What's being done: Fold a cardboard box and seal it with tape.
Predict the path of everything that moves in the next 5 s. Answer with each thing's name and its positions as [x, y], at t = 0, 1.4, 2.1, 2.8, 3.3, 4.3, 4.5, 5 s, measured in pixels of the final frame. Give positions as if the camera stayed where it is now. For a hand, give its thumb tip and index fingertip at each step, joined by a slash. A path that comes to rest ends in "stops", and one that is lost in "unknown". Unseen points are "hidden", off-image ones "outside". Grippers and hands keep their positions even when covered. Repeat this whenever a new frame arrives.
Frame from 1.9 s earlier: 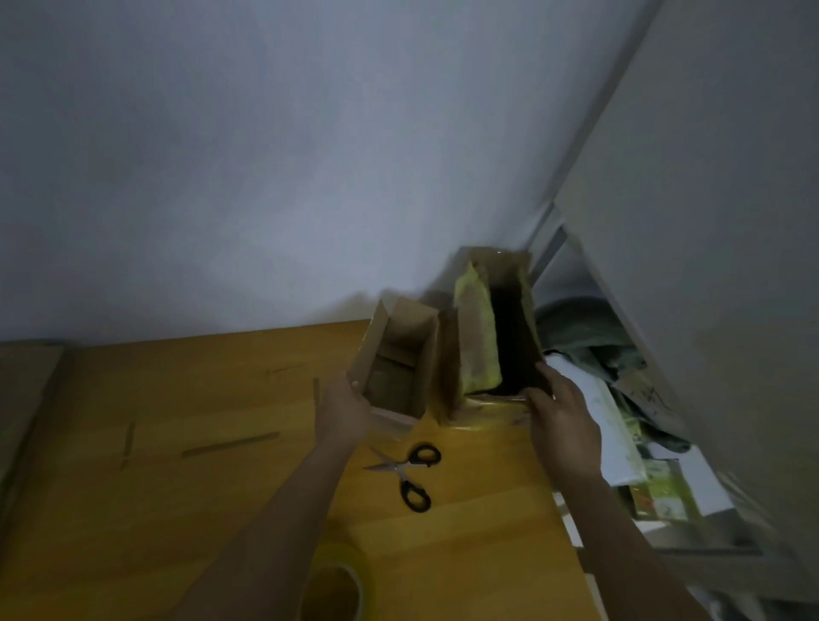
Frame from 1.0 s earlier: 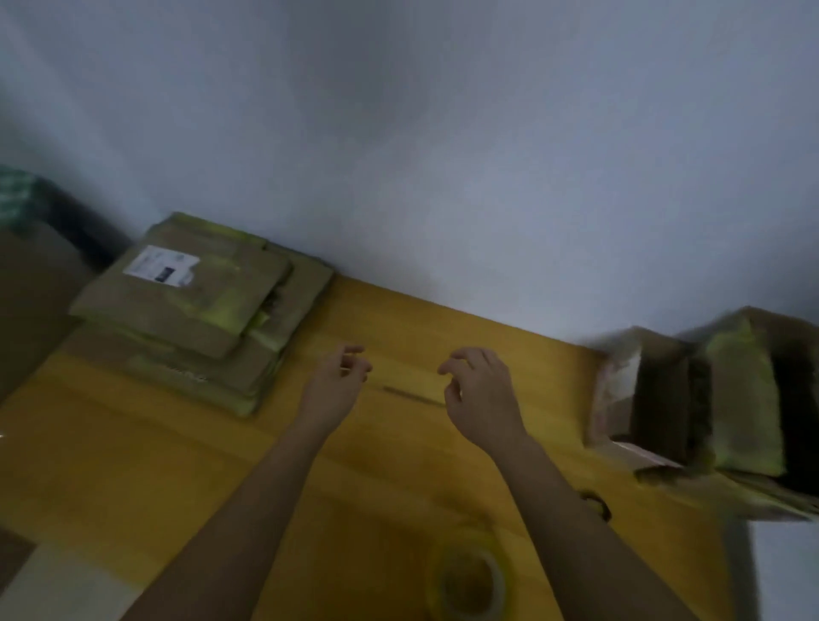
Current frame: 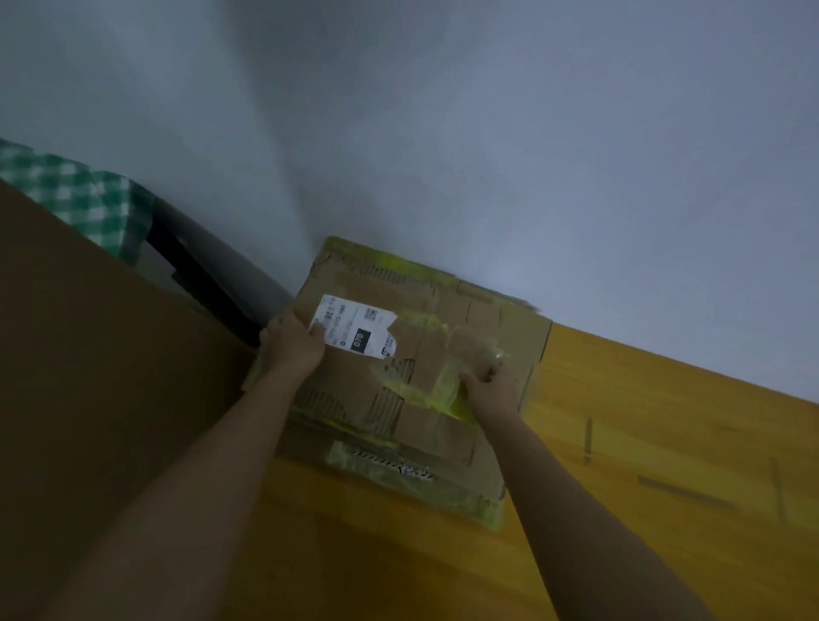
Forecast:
cardboard box with white shipping label: [390, 352] outside outside outside outside outside outside outside
left hand: [319, 322]/[293, 316] outside outside outside outside outside outside [788, 481]/[802, 464]
right hand: [463, 370]/[486, 359] outside outside outside outside outside outside outside

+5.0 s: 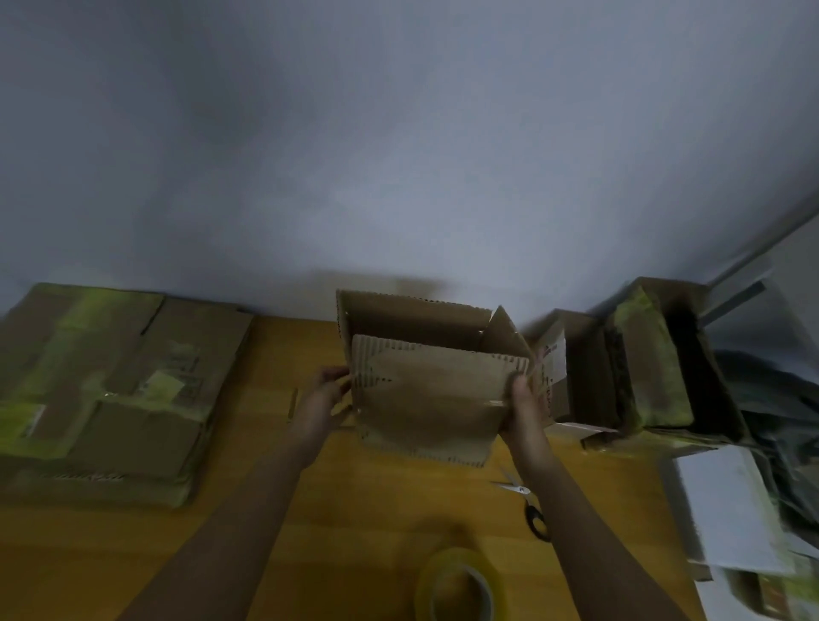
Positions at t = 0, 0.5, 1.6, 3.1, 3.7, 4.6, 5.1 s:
cardboard box with white shipping label: [431, 382] [417, 399] [421, 374] [434, 376] [477, 395] [474, 474] [474, 474]
left hand: [345, 388]/[353, 372] [373, 281]/[353, 315] [369, 380]/[377, 345] [391, 351]/[381, 325] [425, 359]/[414, 352] [437, 492]/[430, 461] [427, 569]/[445, 525]
right hand: [514, 371]/[489, 374] [483, 362]/[472, 347] [473, 340]/[463, 329] [488, 383]/[481, 360] [521, 383]/[522, 379] outside outside

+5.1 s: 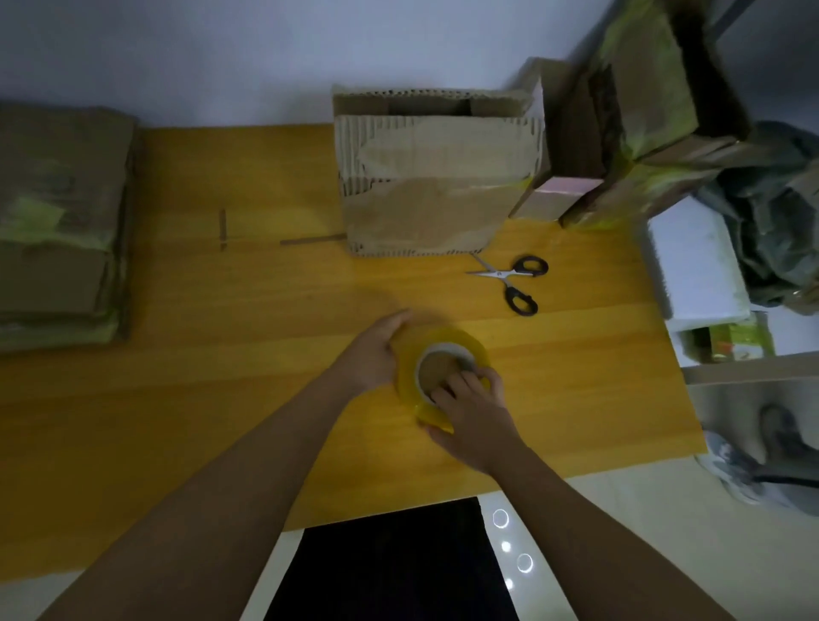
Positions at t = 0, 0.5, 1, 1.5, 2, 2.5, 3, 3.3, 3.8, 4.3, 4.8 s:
roll of yellowish packing tape: [443, 371] [449, 374] [460, 378] [460, 384] [460, 384] [464, 360] [520, 257] [577, 157] [644, 39] outside outside
left hand: [407, 350]/[422, 310] [379, 367]/[398, 352] [438, 355]/[423, 334] [445, 363]/[448, 359] [446, 371]/[448, 360] [470, 354]/[443, 309] [517, 314]/[477, 245] [592, 230]/[576, 108] outside [528, 5]/outside outside
right hand: [423, 430]/[439, 412] [438, 436]/[441, 411] [482, 446]/[465, 423] [457, 356]/[448, 325] [452, 357]/[445, 327] [484, 362]/[483, 310] [549, 275]/[575, 189] [594, 204]/[630, 83] [638, 96]/outside [541, 63]/outside outside

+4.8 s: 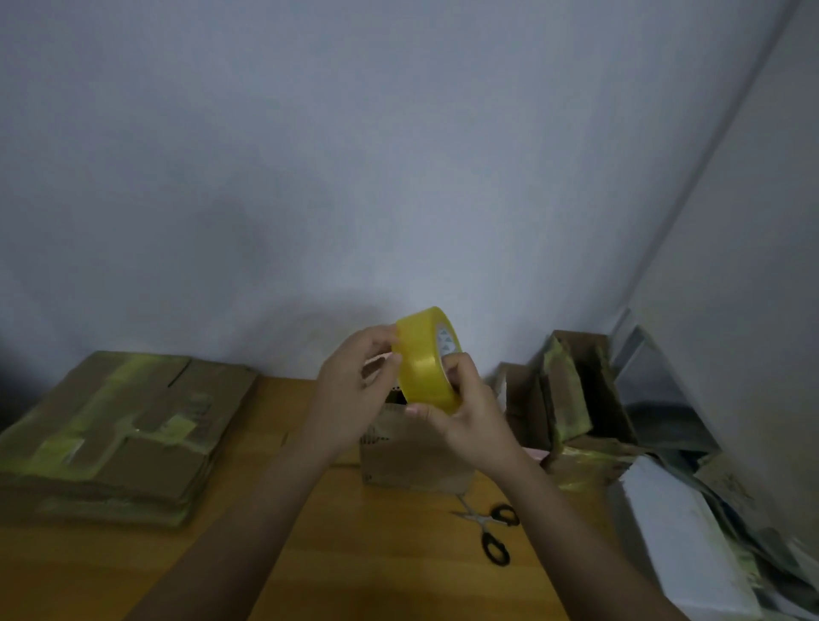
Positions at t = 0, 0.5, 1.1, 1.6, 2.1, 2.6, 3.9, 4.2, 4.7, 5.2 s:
roll of yellowish packing tape: [427, 359] [445, 337] [446, 344] [446, 364] [454, 396] [457, 406] [437, 325] [431, 318] [444, 314] [445, 323]
left hand: [396, 354]/[402, 341] [418, 341]/[415, 344] [425, 363]/[413, 318] [428, 372]/[433, 301] [440, 409]/[443, 382] [440, 420]/[454, 392] [454, 374]/[445, 328] [456, 371]/[441, 326] [468, 341]/[448, 301] [435, 345]/[447, 308]
right hand: [401, 403]/[430, 374] [417, 379]/[447, 354] [422, 386]/[446, 351] [440, 391]/[442, 357] [450, 386]/[440, 384] [462, 356]/[461, 368] [468, 351]/[473, 323] [473, 345]/[477, 324] [481, 310]/[468, 297] [473, 352]/[461, 299]

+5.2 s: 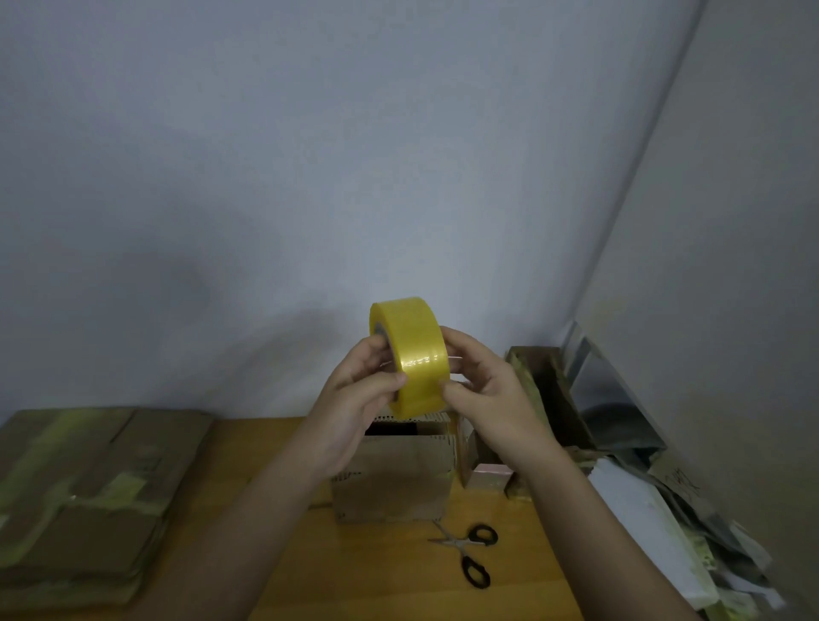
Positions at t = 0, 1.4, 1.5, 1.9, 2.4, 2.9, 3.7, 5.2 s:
roll of yellowish packing tape: [409, 356] [406, 354] [404, 351] [420, 380] [426, 400] [421, 404] [426, 415] [429, 414]
left hand: [402, 379]/[411, 340] [399, 378]/[407, 339] [399, 369]/[407, 337] [413, 368]/[429, 348] [397, 377]/[414, 381] [402, 372]/[411, 379] [407, 382]/[398, 383] [409, 381]/[398, 377]
right hand: [439, 381]/[423, 332] [427, 361]/[415, 333] [425, 367]/[409, 350] [430, 368]/[410, 363] [428, 369]/[436, 352] [424, 371]/[432, 355] [427, 377]/[437, 368] [431, 378]/[438, 368]

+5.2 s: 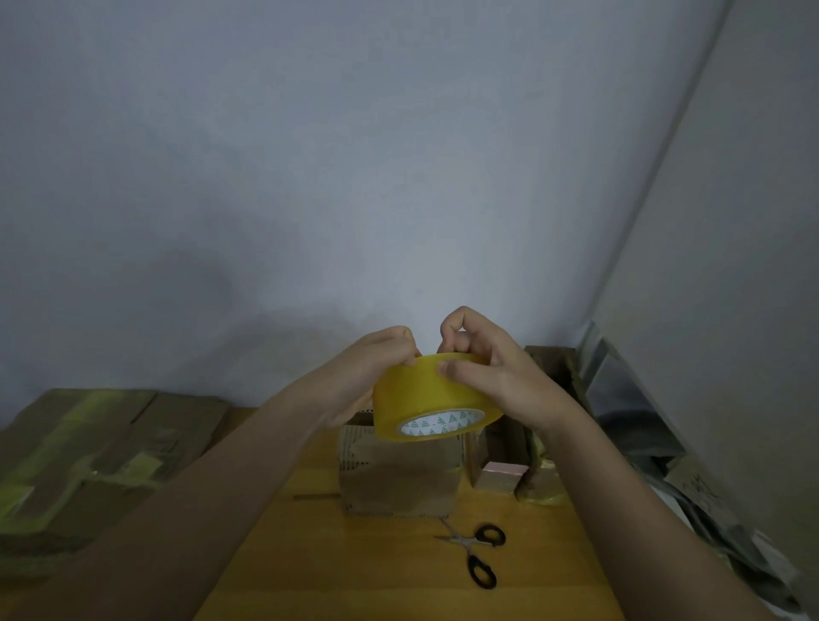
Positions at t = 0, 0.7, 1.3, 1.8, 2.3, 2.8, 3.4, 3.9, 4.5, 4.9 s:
roll of yellowish packing tape: [436, 397] [435, 398] [416, 374] [437, 346] [446, 348] [456, 353] [452, 343] [442, 380] [441, 384] [437, 371]
left hand: [417, 363]/[407, 360] [404, 368]/[405, 363] [401, 351]/[404, 348] [402, 338]/[407, 340] [415, 314]/[411, 321] [436, 264]/[434, 270] [411, 270]/[455, 266] [386, 326]/[387, 331] [400, 377]/[406, 381] [379, 345]/[380, 349]
right hand: [439, 361]/[447, 352] [435, 365]/[431, 351] [416, 372]/[405, 362] [412, 369]/[418, 348] [439, 357]/[443, 340] [459, 374]/[456, 361] [460, 343]/[459, 300] [431, 398]/[443, 359] [434, 402]/[436, 363] [417, 391]/[432, 359]

